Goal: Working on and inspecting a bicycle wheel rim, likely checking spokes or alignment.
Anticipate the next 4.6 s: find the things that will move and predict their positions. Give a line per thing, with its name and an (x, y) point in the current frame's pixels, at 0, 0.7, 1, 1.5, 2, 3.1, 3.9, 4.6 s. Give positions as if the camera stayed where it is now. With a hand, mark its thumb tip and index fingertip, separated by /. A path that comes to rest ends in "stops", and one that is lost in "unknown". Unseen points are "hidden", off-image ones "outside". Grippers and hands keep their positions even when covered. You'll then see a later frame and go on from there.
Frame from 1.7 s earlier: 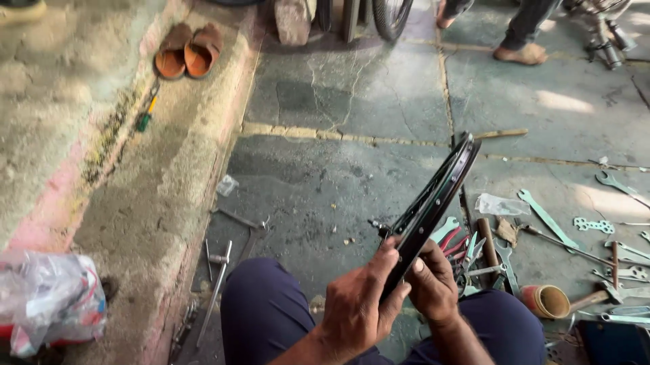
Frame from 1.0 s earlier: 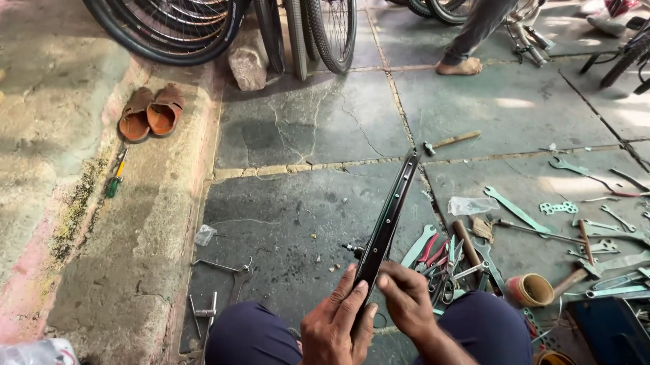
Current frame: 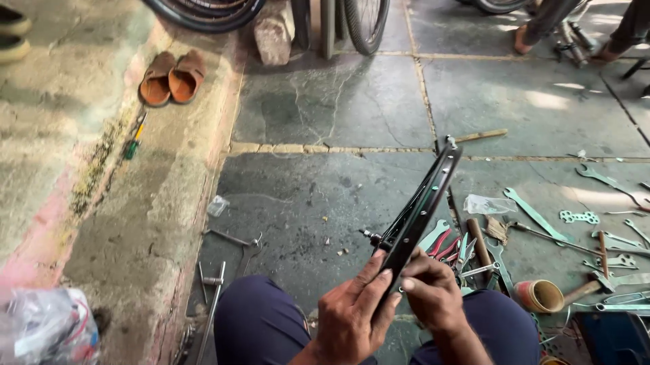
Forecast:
small silver spoke wrench: (402, 289) (402, 289) (402, 289) (401, 289) (405, 265) hidden hidden hidden
left hand: (394, 297)/(383, 271) (398, 298)/(386, 275) (396, 295)/(383, 275) (394, 298)/(383, 277) (384, 298)/(379, 271) (391, 294)/(377, 262) (393, 294)/(371, 255) (395, 304)/(380, 264)
right hand: (399, 285)/(401, 274) (400, 284)/(398, 268) (397, 286)/(393, 260) (407, 282)/(401, 268) (397, 281)/(404, 269) (388, 273)/(390, 261) (389, 279)/(387, 257) (400, 277)/(397, 264)

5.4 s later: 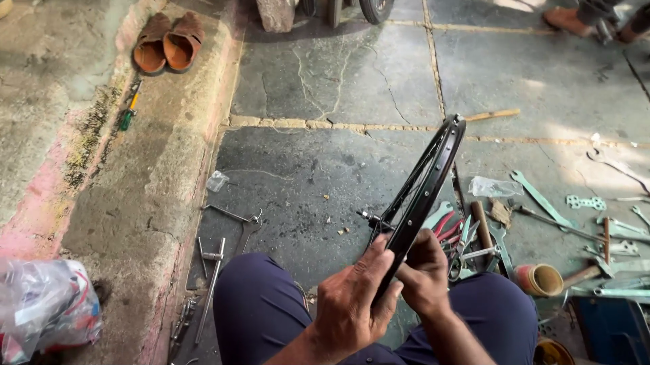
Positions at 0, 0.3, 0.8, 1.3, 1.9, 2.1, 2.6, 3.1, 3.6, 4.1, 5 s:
left hand: (395, 284)/(385, 252) (396, 282)/(373, 244) (394, 283)/(374, 244) (398, 284)/(381, 247) (394, 276)/(390, 245) (391, 274)/(387, 245) (391, 274)/(370, 233) (395, 278)/(376, 238) (402, 281)/(390, 243) (392, 279)/(391, 247) unknown
right hand: (394, 262)/(397, 251) (401, 267)/(398, 248) (394, 260)/(392, 248) (397, 270)/(395, 259) (397, 252)/(392, 235) (406, 245)/(390, 235) (380, 256)/(378, 229) (377, 253)/(373, 231) (397, 260)/(403, 252) (396, 261)/(401, 247) (393, 257)/(392, 233)

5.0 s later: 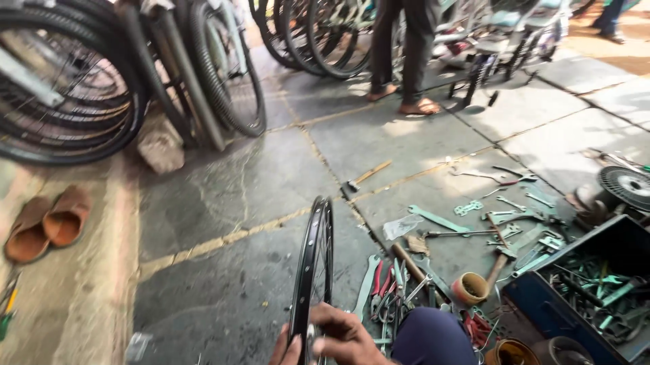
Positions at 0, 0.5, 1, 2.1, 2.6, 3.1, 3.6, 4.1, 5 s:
black spoked bicycle wheel: hidden hidden (308, 289) (299, 302) (299, 299) (296, 298) (306, 297) (300, 293) (290, 295)
right hand: (316, 345)/(308, 321) (311, 341)/(309, 330) (307, 354)/(302, 336) (312, 351)/(319, 331) (320, 347)/(325, 329) (315, 348)/(305, 330) (330, 345)/(320, 329) (316, 336)/(306, 325) (300, 357)/(282, 330)

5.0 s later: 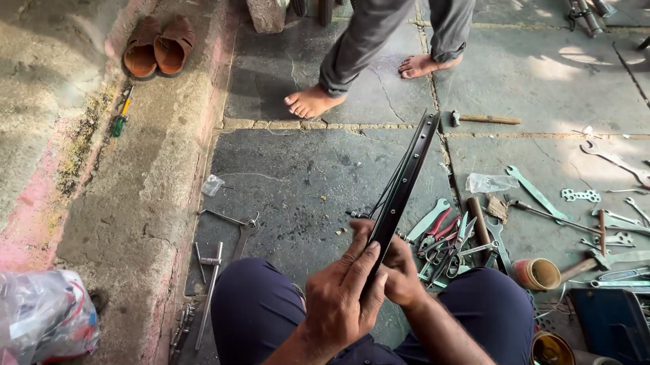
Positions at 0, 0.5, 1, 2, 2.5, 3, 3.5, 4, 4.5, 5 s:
black spoked bicycle wheel: (397, 203) (400, 201) (386, 203) (406, 206) (405, 207) (402, 211) (399, 207) (399, 207) (406, 206) (410, 199)
left hand: (382, 273)/(372, 242) (385, 278)/(377, 245) (380, 276)/(358, 238) (395, 287)/(374, 246) (395, 289)/(379, 249) (394, 291)/(377, 250) (392, 288)/(376, 248) (394, 290)/(377, 249) (395, 282)/(379, 240) (390, 284)/(386, 254)
right hand: (376, 262)/(364, 231) (401, 232)/(381, 228) (372, 251)/(369, 228) (381, 259)/(379, 243) (385, 257)/(383, 241) (392, 264)/(391, 238) (396, 271)/(379, 241) (394, 266)/(391, 246) (389, 263)/(386, 238) (418, 240)/(421, 227)

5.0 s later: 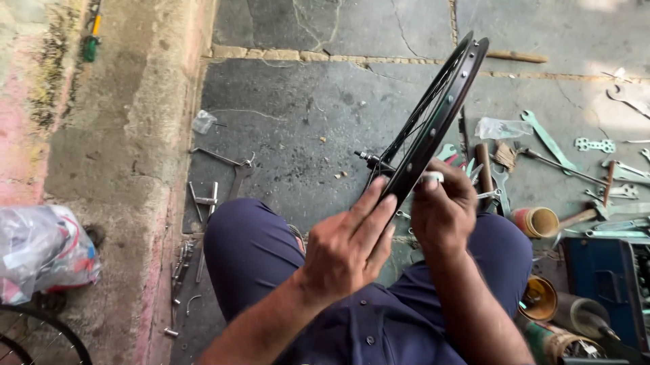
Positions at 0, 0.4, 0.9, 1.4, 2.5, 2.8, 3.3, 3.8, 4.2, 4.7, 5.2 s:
black spoked bicycle wheel: (421, 140) (412, 147) (411, 148) (405, 148) (402, 153) (405, 156) (420, 148) (426, 142) (411, 147) (411, 140) (414, 138)
small silver spoke wrench: (433, 177) hidden hidden hidden hidden hidden (422, 188) (414, 185) (407, 183) (398, 180) (394, 186)
left hand: (394, 232)/(392, 201) (394, 227)/(391, 193) (393, 228)/(386, 198) (393, 230)/(384, 200) (395, 236)/(377, 193) (398, 238)/(382, 194) (392, 247)/(387, 216) (397, 226)/(396, 189) (385, 220)/(379, 185) stops
right hand: (424, 187)/(428, 172) (407, 199)/(394, 189) (380, 207)/(385, 184) (390, 213)/(391, 184) (391, 210)/(390, 186) (399, 212)/(405, 193) (409, 207)/(415, 197) (415, 188)/(398, 177) (384, 204)/(388, 193) (382, 193)/(391, 175) (399, 183)/(378, 172)

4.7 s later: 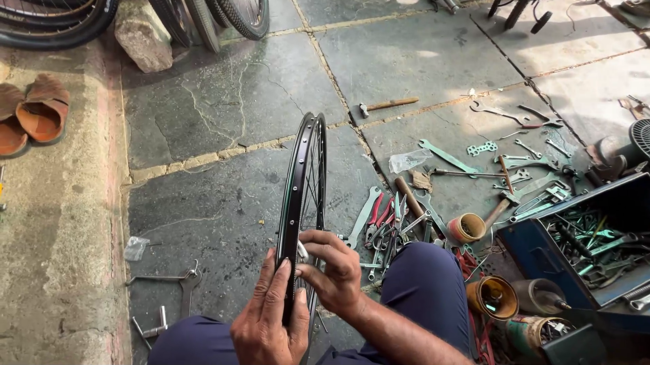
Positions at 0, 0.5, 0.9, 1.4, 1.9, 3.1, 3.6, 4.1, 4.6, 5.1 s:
black spoked bicycle wheel: (301, 213) (304, 210) (303, 216) (301, 225) (306, 219) (323, 225) (329, 208) (325, 217) (305, 230) (300, 236)
small silver spoke wrench: (302, 250) (300, 258) (298, 263) (297, 271) hidden hidden hidden hidden hidden hidden
left hand: (300, 291)/(282, 261) (302, 295)/(284, 265) (302, 300)/(285, 270) (291, 301)/(276, 274) (308, 302)/(279, 271) (327, 301)/(303, 268) (328, 287)/(317, 261) (327, 296)/(296, 267) (321, 304)/(285, 272) (318, 309)/(284, 278)
right hand: (291, 268)/(295, 248) (304, 253)/(285, 248) (303, 272)/(298, 257) (305, 272)/(300, 261) (302, 280)/(294, 256) (319, 283)/(323, 272) (330, 271)/(336, 254) (324, 276)/(318, 262) (320, 275)/(318, 256) (327, 273)/(325, 253)

